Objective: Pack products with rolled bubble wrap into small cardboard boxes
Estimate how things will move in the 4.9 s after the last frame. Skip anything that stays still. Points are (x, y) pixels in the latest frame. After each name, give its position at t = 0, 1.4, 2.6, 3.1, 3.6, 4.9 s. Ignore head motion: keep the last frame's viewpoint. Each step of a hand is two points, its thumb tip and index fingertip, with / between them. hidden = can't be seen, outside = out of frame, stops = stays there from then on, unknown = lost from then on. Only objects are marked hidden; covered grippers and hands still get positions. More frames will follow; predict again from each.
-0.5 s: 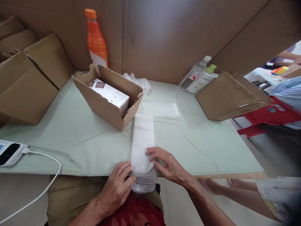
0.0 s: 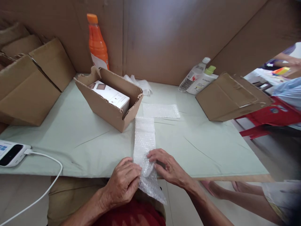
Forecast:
long bubble wrap strip: (146, 163) (144, 140) (143, 138) (139, 155) (133, 146) (132, 105)
bubble wrap strip: (144, 143) (145, 129) (144, 133) hidden hidden hidden
left hand: (136, 177)/(142, 179) (135, 149)/(134, 141) (136, 147)/(134, 138) (138, 156)/(135, 147) (129, 150)/(125, 138) (112, 113)/(118, 109)
right hand: (155, 165)/(149, 164) (149, 166)/(146, 158) (146, 156)/(142, 149) (145, 160)/(144, 154) (137, 157)/(135, 155) (130, 94)/(127, 102)

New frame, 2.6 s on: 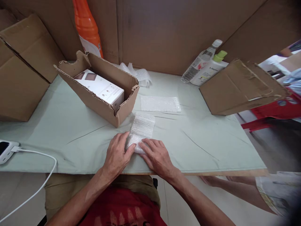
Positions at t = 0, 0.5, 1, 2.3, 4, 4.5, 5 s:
small cardboard box with white product: (98, 89) (98, 89) (98, 89) (93, 86) (115, 109) (158, 151) (187, 153)
long bubble wrap strip: (140, 133) (134, 152) (127, 143) (119, 95) (137, 117) (193, 154) (225, 149)
left hand: (132, 144)/(130, 134) (133, 155)/(131, 144) (123, 147)/(119, 134) (100, 108)/(107, 103) (76, 100)/(86, 99) (125, 158)/(120, 139) (157, 184)/(151, 154)
right hand: (142, 152)/(139, 145) (141, 158)/(140, 151) (131, 155)/(129, 152) (120, 85)/(118, 95) (137, 128)/(141, 113) unknown

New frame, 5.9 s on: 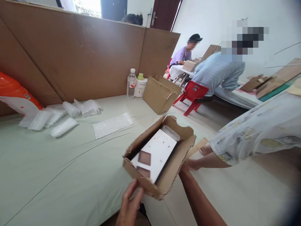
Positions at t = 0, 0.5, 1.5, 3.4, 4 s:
small cardboard box with white product: (160, 151) (179, 146) (186, 115) hidden (166, 115)
long bubble wrap strip: (162, 127) (166, 121) hidden hidden hidden

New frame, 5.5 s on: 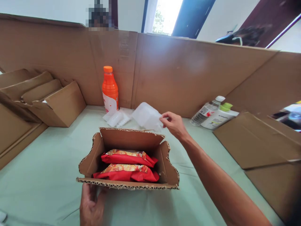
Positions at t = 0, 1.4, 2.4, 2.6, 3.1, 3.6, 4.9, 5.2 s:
small cardboard box with red packets: (128, 161) (124, 159) (125, 147) (125, 147) (125, 147) (125, 147) (137, 179) (141, 186)
bubble wrap sheet: (148, 117) (173, 181) (173, 181) (169, 175) (162, 222) outside (171, 153) (131, 167)
left hand: (105, 181)/(97, 173) (105, 185)/(96, 176) (108, 193)/(92, 174) (124, 220)/(124, 199) outside/(149, 206) outside/(152, 225) (109, 217)/(123, 222) outside
right hand: (160, 119)/(159, 120) (163, 134)/(161, 136) (171, 183)/(165, 163) (168, 223)/(166, 183) outside outside (175, 173)/(184, 175) (143, 173)/(141, 175)

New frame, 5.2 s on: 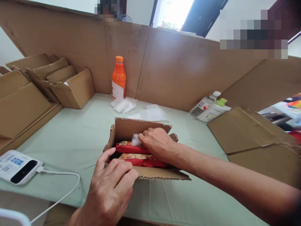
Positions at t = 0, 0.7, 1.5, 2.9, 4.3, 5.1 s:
small cardboard box with red packets: (143, 151) (141, 155) (167, 143) hidden (221, 129) (221, 129)
bubble wrap sheet: (136, 139) (153, 139) (170, 138) hidden hidden hidden
left hand: (127, 176)/(138, 176) (128, 175)/(138, 176) (139, 155)/(133, 140) (188, 181)/(186, 158) (119, 162)/(121, 160) unknown

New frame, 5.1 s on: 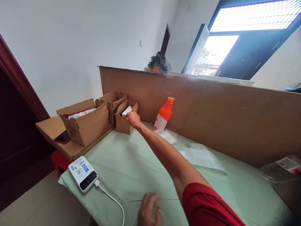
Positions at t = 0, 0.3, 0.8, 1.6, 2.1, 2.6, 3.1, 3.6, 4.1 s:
small cardboard box with white product: (126, 116) (155, 160) (194, 216) (150, 172) (155, 173) (178, 166) (183, 166) (186, 166) (188, 167)
rolled bubble wrap piece: (178, 159) (178, 159) (178, 159) (182, 157) (231, 212) stops
right hand: (125, 119)/(126, 119) (190, 160)/(184, 160) outside (184, 161)/(180, 157) (272, 224)/(258, 218) (207, 210)/(200, 192) outside/(227, 219) (203, 214)/(196, 196) outside

